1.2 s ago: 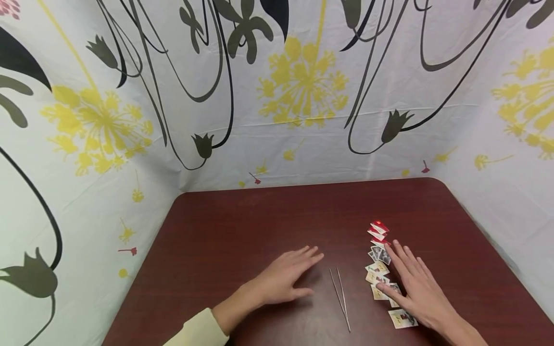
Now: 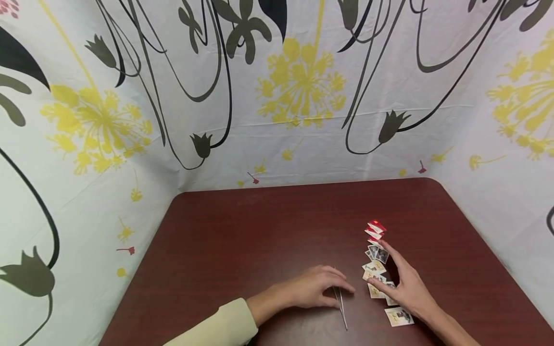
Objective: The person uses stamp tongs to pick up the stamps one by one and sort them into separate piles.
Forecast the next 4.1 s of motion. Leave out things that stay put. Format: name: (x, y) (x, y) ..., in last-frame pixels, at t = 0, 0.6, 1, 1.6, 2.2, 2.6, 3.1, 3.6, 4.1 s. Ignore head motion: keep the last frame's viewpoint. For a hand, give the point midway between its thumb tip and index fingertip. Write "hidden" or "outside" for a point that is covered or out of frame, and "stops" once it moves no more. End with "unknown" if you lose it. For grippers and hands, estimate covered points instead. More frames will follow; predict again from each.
metal stamp tongs: (340, 300) (341, 300) (341, 300) (345, 301) (347, 276) (344, 236) (338, 219) (342, 213) (346, 212)
left hand: (354, 299) (353, 301) (351, 301) (352, 303) (353, 277) (352, 238) (346, 211) stops
right hand: (380, 259) (378, 249) (375, 242) stops

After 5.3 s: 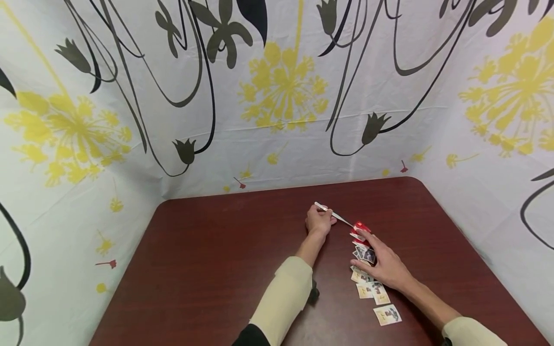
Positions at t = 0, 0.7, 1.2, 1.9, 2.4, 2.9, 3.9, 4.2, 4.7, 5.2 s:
metal stamp tongs: (335, 215) (335, 216) (335, 216) (326, 215) (292, 207) (247, 207) (199, 211) stops
red and white stamp: (361, 227) (360, 230) (359, 229) (351, 227) (318, 218) (271, 218) (220, 223) (215, 223) stops
left hand: (335, 210) (335, 210) (335, 210) (327, 209) (294, 201) (248, 202) (200, 205) (197, 204) stops

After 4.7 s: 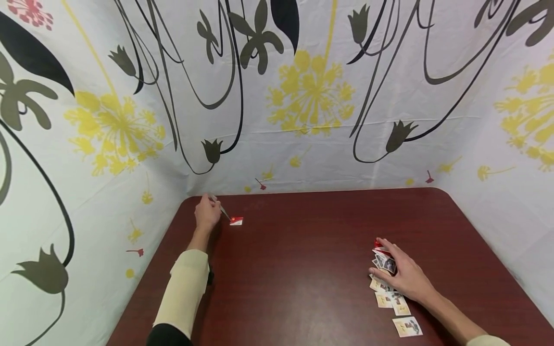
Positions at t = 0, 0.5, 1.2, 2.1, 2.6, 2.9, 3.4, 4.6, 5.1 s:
metal stamp tongs: (221, 208) (219, 208) (244, 202) (324, 217) (347, 228) (352, 231) (355, 231) (350, 230) (350, 230)
left hand: (221, 200) (218, 200) (243, 196) (325, 212) (348, 221) stops

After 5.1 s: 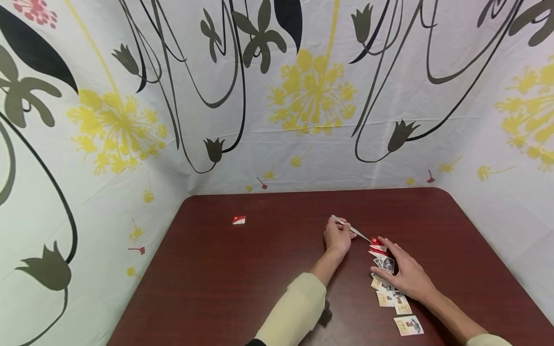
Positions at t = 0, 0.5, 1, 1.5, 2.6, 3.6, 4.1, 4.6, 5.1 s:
metal stamp tongs: (351, 230) (345, 226) (314, 214) (262, 209) (218, 215) (217, 216) (214, 216) (224, 210) (263, 207)
red and white stamp: (377, 243) (371, 241) (339, 227) (287, 217) (243, 224) stops
left hand: (352, 223) (345, 219) (314, 209) (264, 205) (220, 212) (219, 212) (214, 212) (223, 206) (265, 203)

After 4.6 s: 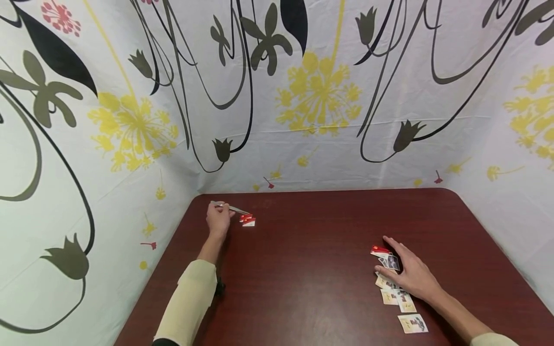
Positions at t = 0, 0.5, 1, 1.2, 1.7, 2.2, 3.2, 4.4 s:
metal stamp tongs: (231, 208) (269, 205) (320, 219) (335, 224) (352, 233) (353, 235) (353, 236) (297, 218)
red and white stamp: (380, 251) (380, 251) (380, 251) (380, 251) (380, 251) (379, 251) (377, 253) (318, 232)
left hand: (231, 204) (271, 202) (322, 213) (336, 218) (354, 227) (355, 229) (356, 231) (299, 212)
right hand: (385, 252) (385, 252) (386, 266) (384, 269) (381, 272) stops

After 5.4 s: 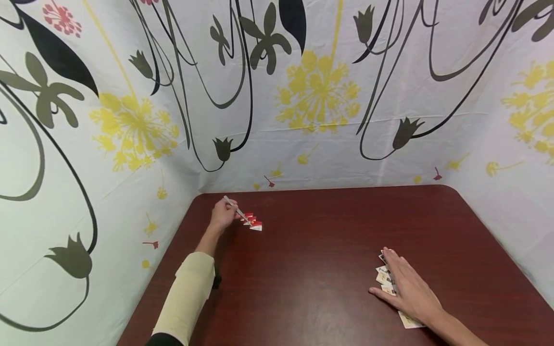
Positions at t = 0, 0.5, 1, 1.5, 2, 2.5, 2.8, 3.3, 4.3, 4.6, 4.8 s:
metal stamp tongs: (238, 210) (235, 211) (235, 210) (234, 211) (236, 209) (252, 212) (251, 212) (266, 212) (351, 232) (359, 246) (360, 250)
left hand: (241, 205) (239, 206) (240, 205) (238, 205) (240, 203) (256, 206) (254, 206) (270, 205) (353, 224) (363, 238) (365, 243)

